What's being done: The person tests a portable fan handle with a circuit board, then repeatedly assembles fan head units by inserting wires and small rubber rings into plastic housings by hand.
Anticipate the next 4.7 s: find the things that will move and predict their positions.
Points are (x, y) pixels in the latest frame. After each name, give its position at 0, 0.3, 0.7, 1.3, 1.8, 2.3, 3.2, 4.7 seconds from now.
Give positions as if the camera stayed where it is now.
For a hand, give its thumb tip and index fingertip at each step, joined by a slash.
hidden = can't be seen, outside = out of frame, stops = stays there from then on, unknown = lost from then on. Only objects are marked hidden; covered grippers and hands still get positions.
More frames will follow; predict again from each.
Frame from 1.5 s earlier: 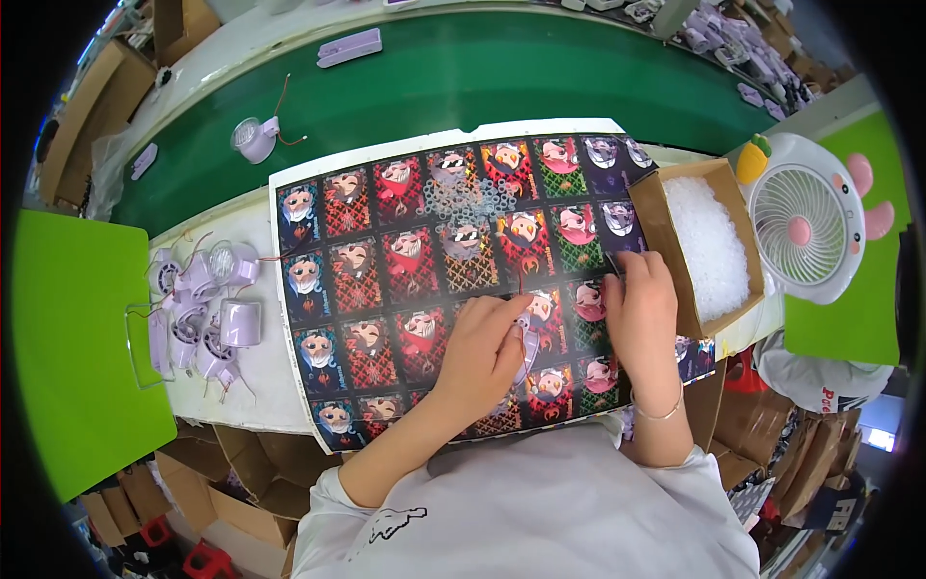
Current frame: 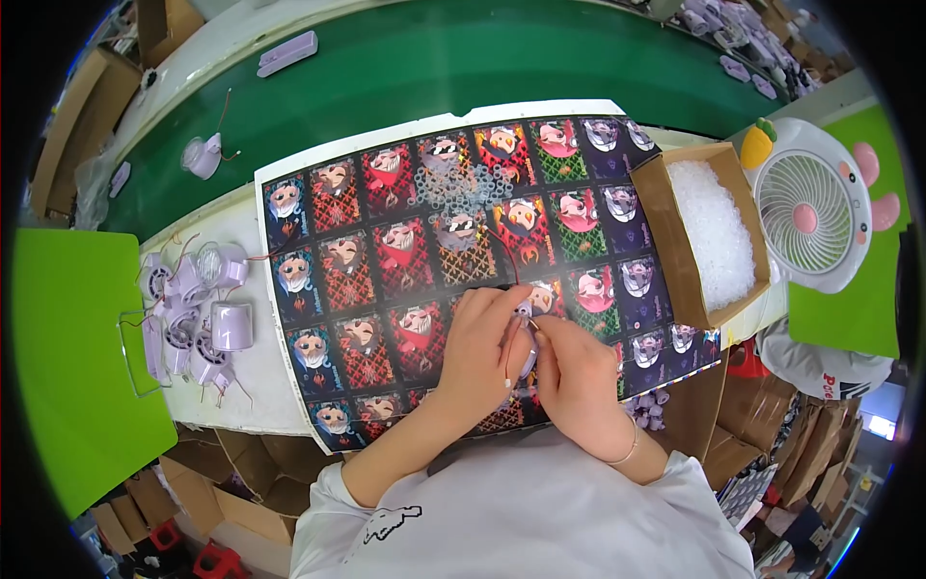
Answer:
purple fan head with wires: (522, 347) (526, 338) (529, 337) (466, 393) (490, 347) (488, 328) (506, 350) (508, 349)
thin metal pick tool: (532, 323) (534, 312) (581, 273) (620, 236) (620, 236) (620, 236) (620, 236) (520, 341)
left hand: (508, 328)/(526, 289) (506, 316)/(524, 286) (510, 322)/(527, 293) (492, 457)/(494, 444) (527, 386)/(541, 361) (542, 362)/(553, 340) (491, 331)/(506, 294) (498, 329)/(514, 294)
right hand: (541, 339)/(538, 325) (550, 322)/(543, 312) (592, 287)/(597, 287) (527, 343)/(501, 326) (556, 377)/(551, 367) (567, 358)/(573, 346) (520, 331)/(514, 314) (541, 351)/(532, 339)

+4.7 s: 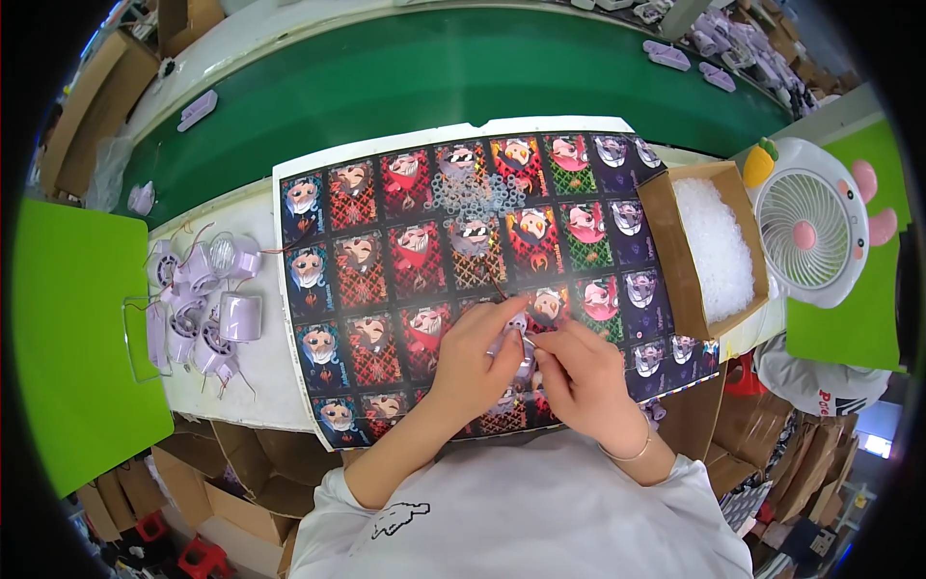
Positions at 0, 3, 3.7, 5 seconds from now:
purple fan head with wires: (517, 352) (274, 95) stops
purple fan head with wires: (234, 256) (220, 244) (433, 330) hidden
left hand: (507, 332)/(525, 299) (269, 246)/(268, 226) (385, 320)/(394, 324) (572, 345)/(576, 324)

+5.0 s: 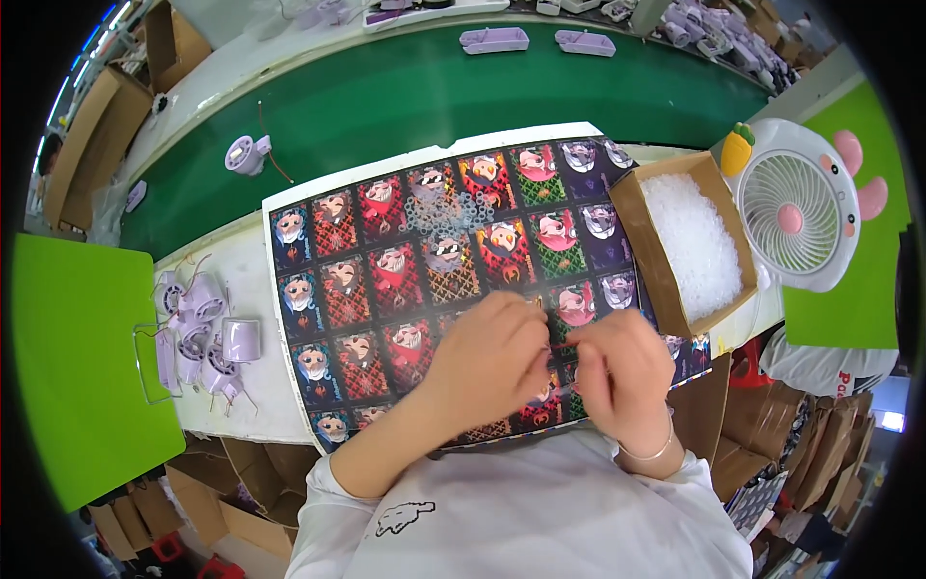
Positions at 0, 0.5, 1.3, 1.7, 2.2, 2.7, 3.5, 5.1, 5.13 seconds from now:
purple fan head with wires: hidden (526, 355) (527, 353) (519, 356) (510, 312) (499, 257) stops
thin metal pick tool: hidden hidden hidden (540, 344) hidden hidden hidden (646, 272) (646, 272)
purple fan handle with battery: hidden hidden (173, 416) (173, 416) (173, 416) (175, 406) (179, 406) (540, 386) (544, 386)
black circuit board with wires: hidden hidden hidden (192, 397) (192, 397) (180, 390) hidden (537, 305) (541, 304)
left hand: (543, 353)/(543, 333) (518, 347)/(531, 316) (515, 342)/(538, 312) (527, 340)/(537, 312) (530, 305)/(528, 277) (201, 406)/(172, 393) (191, 404)/(172, 396) (484, 363)/(494, 286) (483, 355)/(497, 284)
right hand: (575, 349)/(572, 335) (539, 340)/(534, 329) (574, 312)/(577, 307) (545, 362)/(549, 353) (589, 309)/(583, 300) (576, 293)/(577, 263) (568, 307)/(568, 280) (530, 422)/(582, 311) (530, 422)/(577, 319)

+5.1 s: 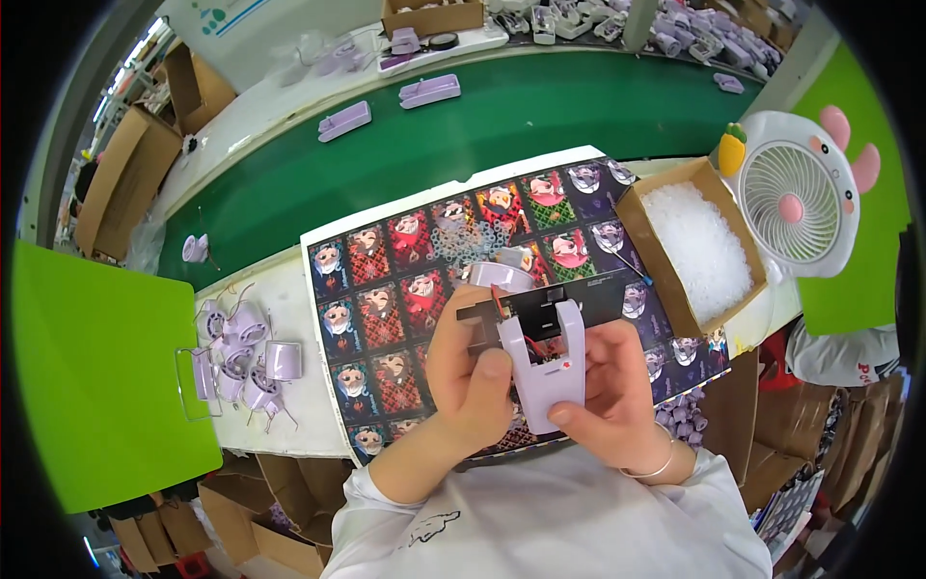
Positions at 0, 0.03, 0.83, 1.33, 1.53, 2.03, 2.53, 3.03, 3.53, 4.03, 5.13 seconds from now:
purple fan handle with battery: (547, 373) (551, 374) (571, 372) (568, 368) (593, 376) (632, 345) (627, 350) (706, 323) (709, 340) (690, 339) (710, 446)
black circuit board with wires: (543, 308) (546, 308) (554, 292) (558, 298) (552, 291) (542, 285) (540, 288) (558, 305) (569, 315) (565, 322) (666, 414)
left hand: (499, 357)/(507, 296) (498, 352)/(510, 295) (496, 308)/(525, 285) (505, 311)/(523, 294) (498, 305)/(513, 282) (484, 303)/(492, 270) (483, 308)/(494, 274) (495, 315)/(514, 292) (503, 322)/(524, 300) (495, 326)/(517, 315) (695, 363)/(687, 364)
right hand: (547, 417)/(586, 314) (548, 418)/(582, 322) (569, 418)/(588, 347) (588, 398)/(577, 330) (620, 386)/(579, 341) (642, 343)/(584, 342) (646, 343)/(578, 346) (738, 351)/(672, 321) (733, 347)/(675, 308) (717, 358)/(650, 313) (729, 452)/(678, 414)

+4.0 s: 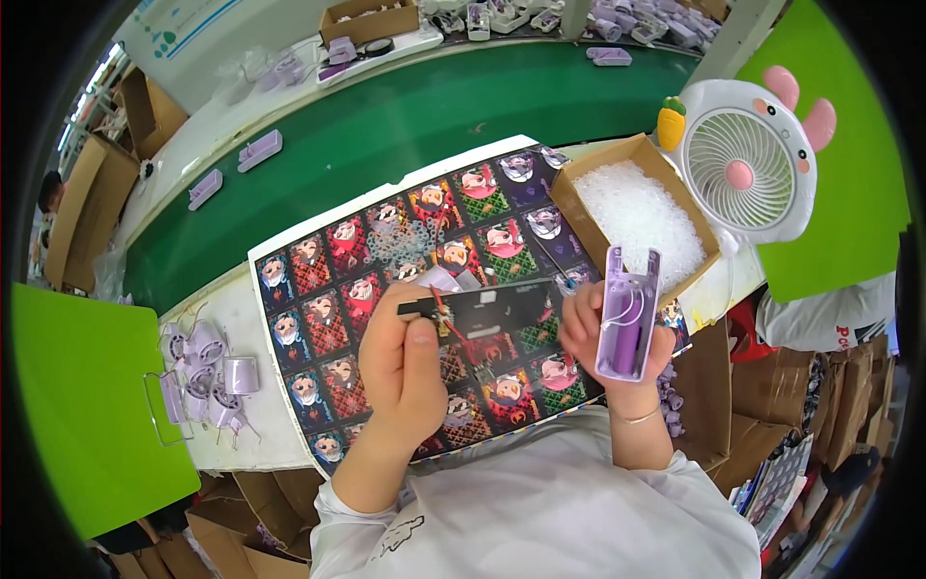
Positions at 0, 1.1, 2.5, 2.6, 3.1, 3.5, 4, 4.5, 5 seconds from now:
purple fan head with wires: (437, 282) (437, 282) (447, 317) (447, 318) (442, 309) (454, 325) (460, 343) stops
thin metal pick tool: (557, 269) (557, 269) (557, 269) (557, 269) (557, 269) (557, 269) (557, 269) (557, 269) (518, 291)
purple fan handle with battery: (627, 316) (669, 424) hidden hidden hidden hidden hidden hidden hidden
black circuit board with wires: (486, 310) (627, 396) hidden hidden hidden hidden hidden hidden hidden
left hand: (416, 320)/(437, 307) (648, 341)/(640, 343) (441, 323)/(448, 306) (442, 323)/(449, 306) (434, 328)/(404, 282) (474, 344)/(439, 300) (474, 359)/(458, 297) (465, 339)/(469, 309) (459, 341)/(468, 312)
right hand: (664, 333)/(587, 294) (700, 429)/(638, 394) (799, 228)/(789, 216) (798, 229)/(788, 217) (798, 272)/(795, 266) (847, 332)/(850, 324) (473, 321)/(461, 303) (482, 333)/(466, 323) (533, 299)/(536, 293)

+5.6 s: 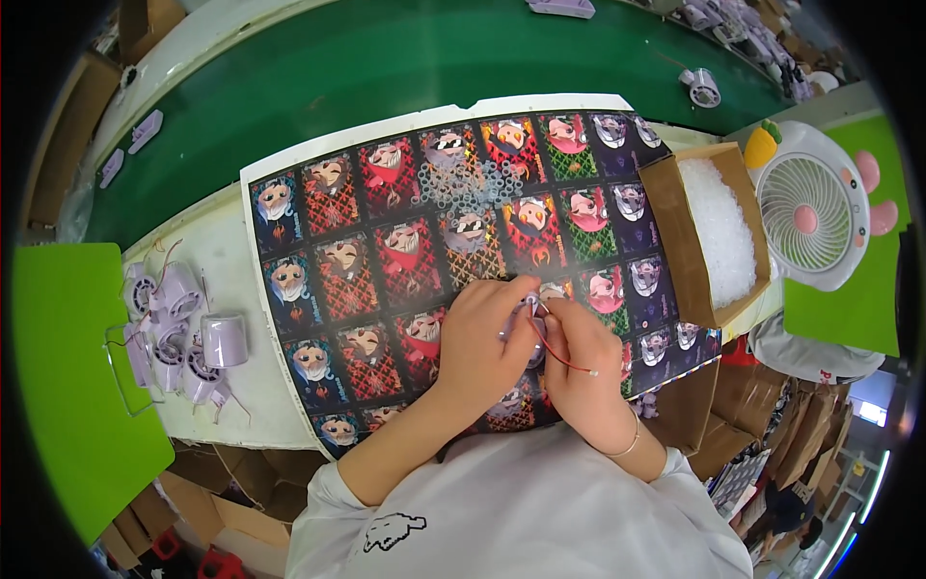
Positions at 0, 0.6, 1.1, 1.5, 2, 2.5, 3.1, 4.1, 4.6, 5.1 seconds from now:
purple fan head with wires: (527, 333) (534, 334) (523, 339) (479, 334) (506, 315) hidden hidden (527, 332) (539, 347) (541, 337)
thin metal pick tool: (544, 307) (608, 262) (638, 279) (638, 279) (638, 279) (638, 279) (638, 279) (638, 279) (638, 279) (598, 300)
left hand: (516, 311)/(533, 282) (516, 314)/(537, 290) (491, 365)/(515, 333) (514, 398)/(539, 364) (525, 354)/(537, 327) (544, 340)/(554, 309) (551, 337)/(568, 302) (520, 313)/(529, 273) (530, 320)/(540, 280) (527, 318)/(542, 283)
right hand: (544, 327)/(545, 311) (619, 274)/(619, 260) (555, 353)/(530, 307) (547, 215)/(542, 206) (568, 271)/(581, 265) (571, 348)/(582, 328) (585, 343)/(595, 320) (549, 308)/(545, 287) (554, 325)/(543, 308) (573, 325)/(583, 316)

